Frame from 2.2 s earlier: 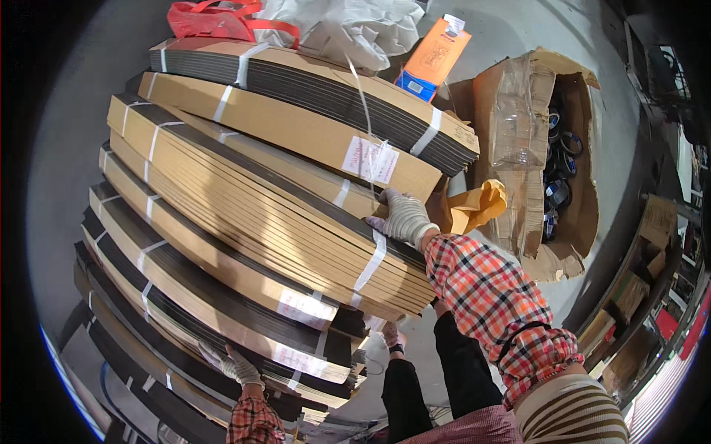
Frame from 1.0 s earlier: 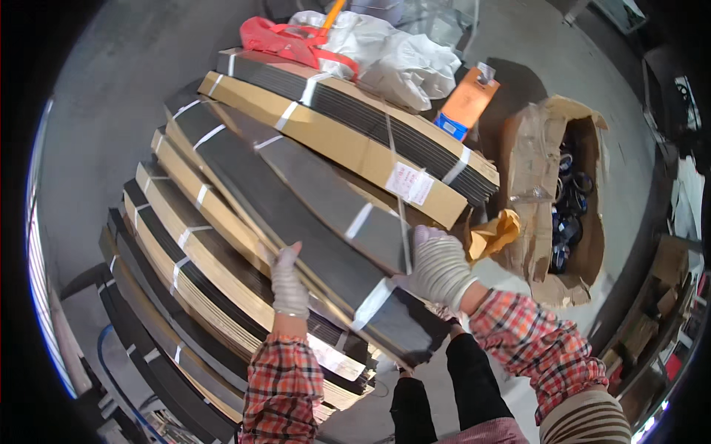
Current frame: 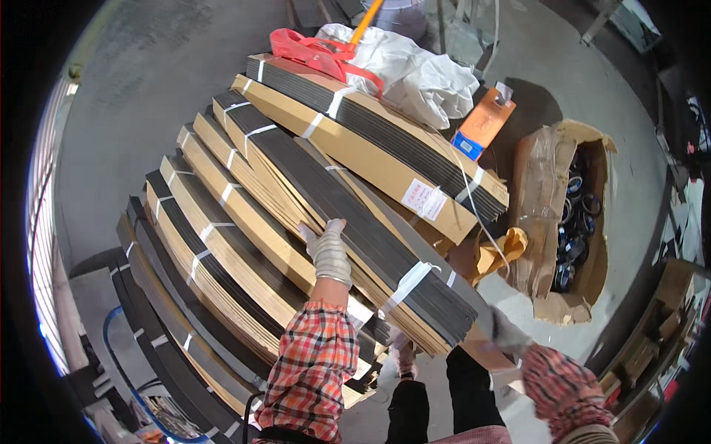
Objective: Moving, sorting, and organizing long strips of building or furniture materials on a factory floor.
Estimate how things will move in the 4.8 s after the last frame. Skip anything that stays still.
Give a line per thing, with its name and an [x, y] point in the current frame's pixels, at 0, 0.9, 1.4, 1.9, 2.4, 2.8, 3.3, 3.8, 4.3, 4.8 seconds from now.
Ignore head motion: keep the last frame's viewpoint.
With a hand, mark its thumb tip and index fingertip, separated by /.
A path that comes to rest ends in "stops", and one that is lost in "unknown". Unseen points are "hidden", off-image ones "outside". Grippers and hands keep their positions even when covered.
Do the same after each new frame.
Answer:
thick tan and black strip bundle: [328, 216] [339, 186] [336, 192] [336, 192] [336, 192] hidden hidden hidden hidden hidden
loosely tied bundle of narrow strips: [398, 231] [529, 394] [511, 385] outside [619, 441] hidden hidden hidden hidden hidden
left hand: [341, 220]/[305, 226] [386, 190]/[375, 172] [404, 250]/[392, 220] [498, 423]/[490, 408] outside unknown
right hand: [487, 353]/[495, 312] [536, 421]/[532, 415] outside outside outside unknown

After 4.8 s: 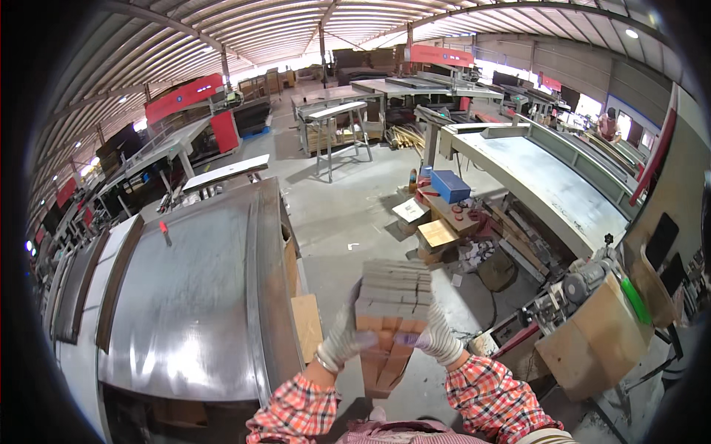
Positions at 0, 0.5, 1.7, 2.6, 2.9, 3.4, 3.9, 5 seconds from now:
loosely tied bundle of narrow strips: [390, 327] [410, 237] [340, 91] [364, 95] [377, 89] [390, 100] [400, 98] [402, 129]
left hand: [391, 334]/[382, 288] [405, 249]/[392, 216] [344, 128]/[345, 124] [353, 106]/[356, 106] [369, 90]/[374, 92] [386, 106]/[388, 109] [396, 103]/[398, 105] [404, 129]/[405, 132]
right hand: [402, 338]/[411, 282] [426, 204]/[440, 191] [346, 107]/[353, 99] [374, 109]/[380, 112] [373, 118]/[377, 122] [392, 113]/[398, 117] [407, 110]/[405, 117] [407, 131]/[407, 135]

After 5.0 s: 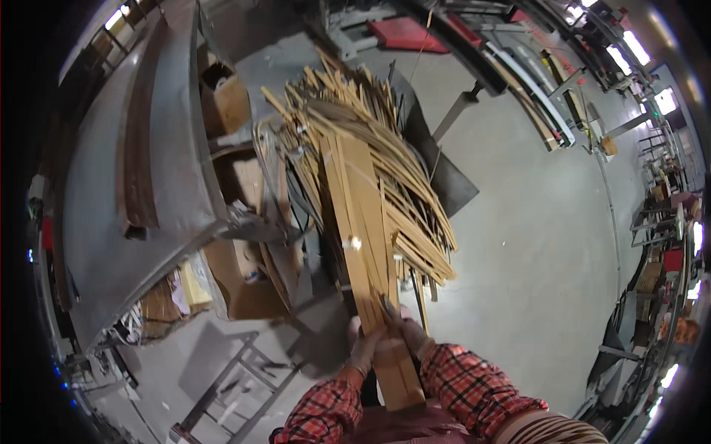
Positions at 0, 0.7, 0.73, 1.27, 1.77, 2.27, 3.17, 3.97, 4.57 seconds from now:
loosely tied bundle of narrow strips: [367, 250] [378, 243] [378, 243] [357, 222] [358, 236] [357, 229] [371, 275] [395, 279] [360, 268]
left hand: [381, 327]/[383, 325] [399, 309]/[390, 303] [399, 309]/[389, 302] [354, 305]/[356, 307] [384, 291]/[384, 293] [399, 312]/[394, 308] [377, 309]/[376, 301] [389, 302]/[388, 300] [368, 308]/[371, 307]
right hand: [391, 314]/[388, 316] [412, 303]/[411, 300] [413, 306]/[412, 302] [536, 331]/[513, 327] [430, 303]/[421, 305] [398, 305]/[403, 290] [385, 317]/[387, 300] [423, 279]/[427, 262] [386, 310]/[382, 306]

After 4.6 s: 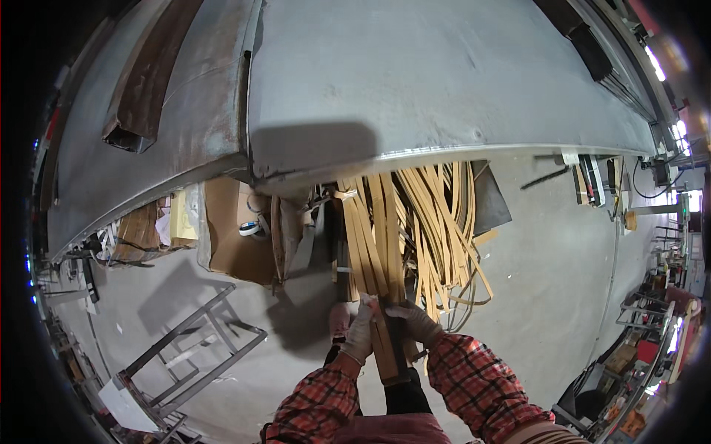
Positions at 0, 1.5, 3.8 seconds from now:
loosely tied bundle of narrow strips: [375, 255] [371, 220] [475, 249]
left hand: [376, 303]/[378, 302] [375, 275]/[382, 269] [408, 202]/[408, 194]
right hand: [391, 310]/[386, 303] [380, 282]/[379, 270] [323, 429]/[323, 428]

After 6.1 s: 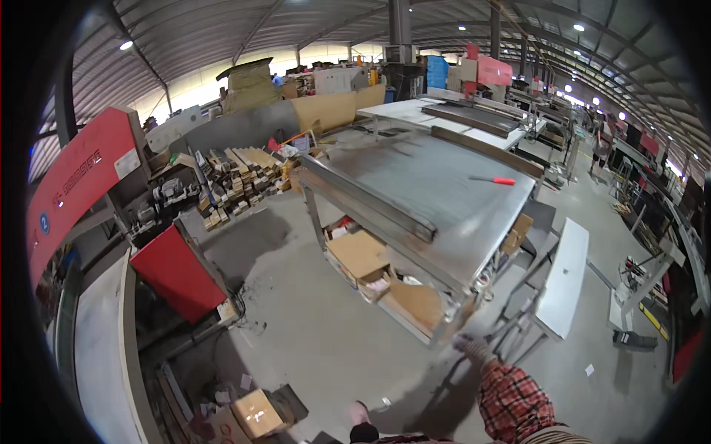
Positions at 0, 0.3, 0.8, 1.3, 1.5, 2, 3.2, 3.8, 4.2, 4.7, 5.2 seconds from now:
left hand: [319, 435]/[320, 436] [277, 368]/[280, 370] [263, 333]/[264, 334] [250, 252]/[251, 253] [262, 203]/[265, 207] [240, 241]/[240, 242] [265, 178]/[266, 181] [287, 172]/[287, 174] [309, 167]/[309, 170] [319, 166]/[318, 164] [323, 171]/[321, 170]
right hand: [459, 343]/[456, 343] [434, 387]/[443, 391] [343, 267]/[345, 267] [282, 200]/[285, 203] [283, 181]/[286, 184] [282, 166]/[286, 170] [300, 160]/[302, 163] [321, 155]/[327, 158] [336, 153]/[340, 154] [329, 170]/[332, 171] [323, 169]/[323, 173]

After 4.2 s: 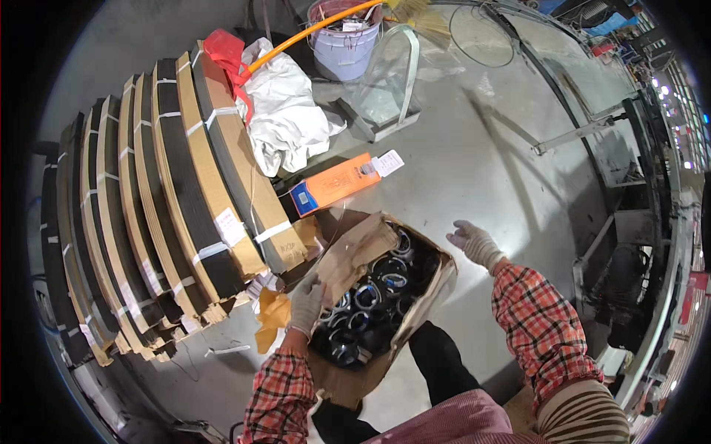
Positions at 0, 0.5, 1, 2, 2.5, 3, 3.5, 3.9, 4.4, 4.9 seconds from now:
tan and black strip bundle marked 10x20: [242, 166] [242, 166] [242, 166] [242, 166] [242, 166] [242, 166] [242, 166] [242, 166] [238, 181] [215, 265]
orange and blue box: [336, 184] [336, 184] [331, 185] [302, 187] [306, 184] [311, 177] stops
stack of white paper labels: [388, 163] [388, 163] [389, 160] [380, 160] [385, 191] [374, 168] [295, 160] [297, 174] stops
left hand: [320, 286]/[317, 278] [355, 192]/[355, 175] [365, 190]/[361, 179] [301, 211]/[290, 204] [298, 209]/[283, 192] [297, 214]/[271, 197] [271, 260]/[245, 255] [290, 251]/[257, 252] [284, 247]/[256, 258] [246, 367]/[247, 337]
right hand: [447, 237]/[455, 224] [384, 172]/[393, 165] [364, 167]/[365, 170] [383, 163]/[382, 145] [385, 196]/[391, 181] [373, 169]/[370, 158] [312, 159]/[299, 145] [302, 207]/[294, 187] [273, 211]/[288, 199] [255, 315]/[242, 254]

